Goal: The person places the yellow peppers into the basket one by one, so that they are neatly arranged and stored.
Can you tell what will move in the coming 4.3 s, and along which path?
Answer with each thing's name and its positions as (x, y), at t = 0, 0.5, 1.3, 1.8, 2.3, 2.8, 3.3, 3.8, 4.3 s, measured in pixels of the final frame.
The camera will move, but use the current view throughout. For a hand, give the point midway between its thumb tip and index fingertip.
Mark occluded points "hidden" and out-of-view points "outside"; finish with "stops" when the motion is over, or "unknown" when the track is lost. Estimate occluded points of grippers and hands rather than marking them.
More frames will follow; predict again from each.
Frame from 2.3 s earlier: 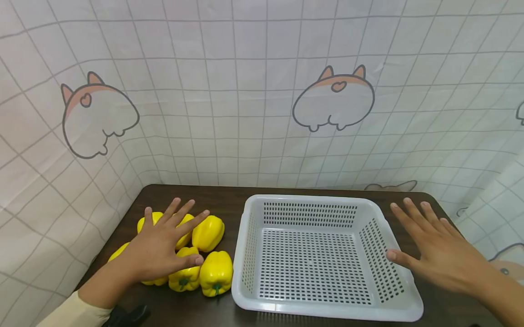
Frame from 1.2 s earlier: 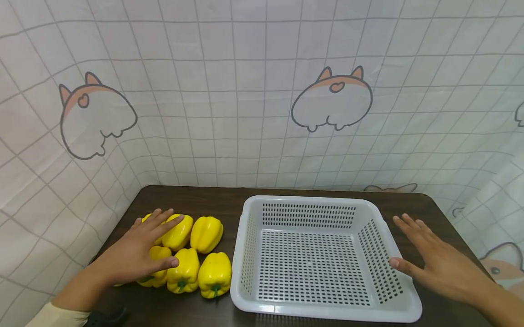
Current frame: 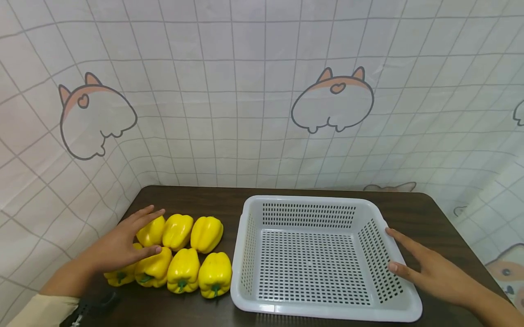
left hand: (168, 226) (162, 226) (161, 227) (160, 228) (159, 228) (159, 227) (160, 226) (157, 224) (154, 223)

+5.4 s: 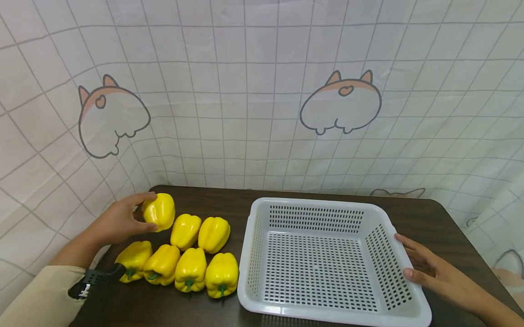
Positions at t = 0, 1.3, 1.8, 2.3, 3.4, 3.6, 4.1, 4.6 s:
yellow bell pepper: (159, 213) (191, 207) (208, 207) (219, 209) (250, 215) (256, 218) (268, 221) (275, 223)
left hand: (163, 210) (191, 204) (206, 204) (217, 205) (245, 211) (252, 213) (263, 217) (271, 219)

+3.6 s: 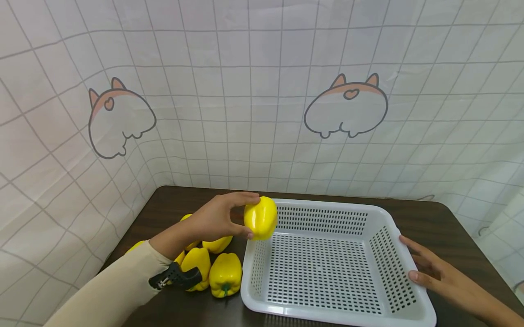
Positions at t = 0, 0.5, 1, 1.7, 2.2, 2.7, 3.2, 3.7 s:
yellow bell pepper: (260, 218) (272, 221) (279, 224) (291, 230) (298, 231) (307, 233) (317, 236) (324, 240)
left hand: (256, 214) (267, 217) (274, 220) (286, 226) (293, 227) (302, 229) (312, 232) (320, 236)

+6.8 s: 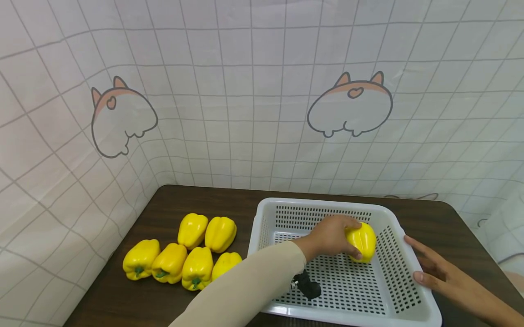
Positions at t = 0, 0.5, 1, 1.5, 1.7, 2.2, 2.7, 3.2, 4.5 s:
left hand: (357, 237) (358, 240) (357, 241) (355, 239) (353, 238) (356, 235) (333, 222) (301, 217) (246, 211)

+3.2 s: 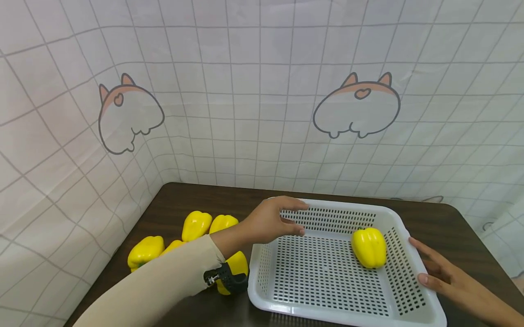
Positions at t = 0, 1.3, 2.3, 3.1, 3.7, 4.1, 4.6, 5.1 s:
yellow bell pepper: (196, 227) (196, 227) (196, 227) (196, 227) (198, 229) (198, 228) (199, 225) (199, 212)
left hand: (304, 218) (249, 211) (206, 211) (198, 217) (200, 220) (200, 221) (200, 217) (199, 205)

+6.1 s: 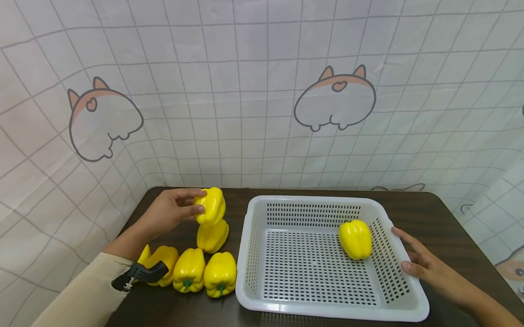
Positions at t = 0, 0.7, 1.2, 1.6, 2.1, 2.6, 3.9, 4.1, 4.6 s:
yellow bell pepper: (210, 207) (229, 209) (240, 213) (247, 213) (259, 215) (271, 217) (298, 218) (304, 217) (312, 216)
left hand: (208, 201) (225, 202) (237, 205) (244, 206) (256, 208) (268, 210) (294, 211) (302, 210) (309, 210)

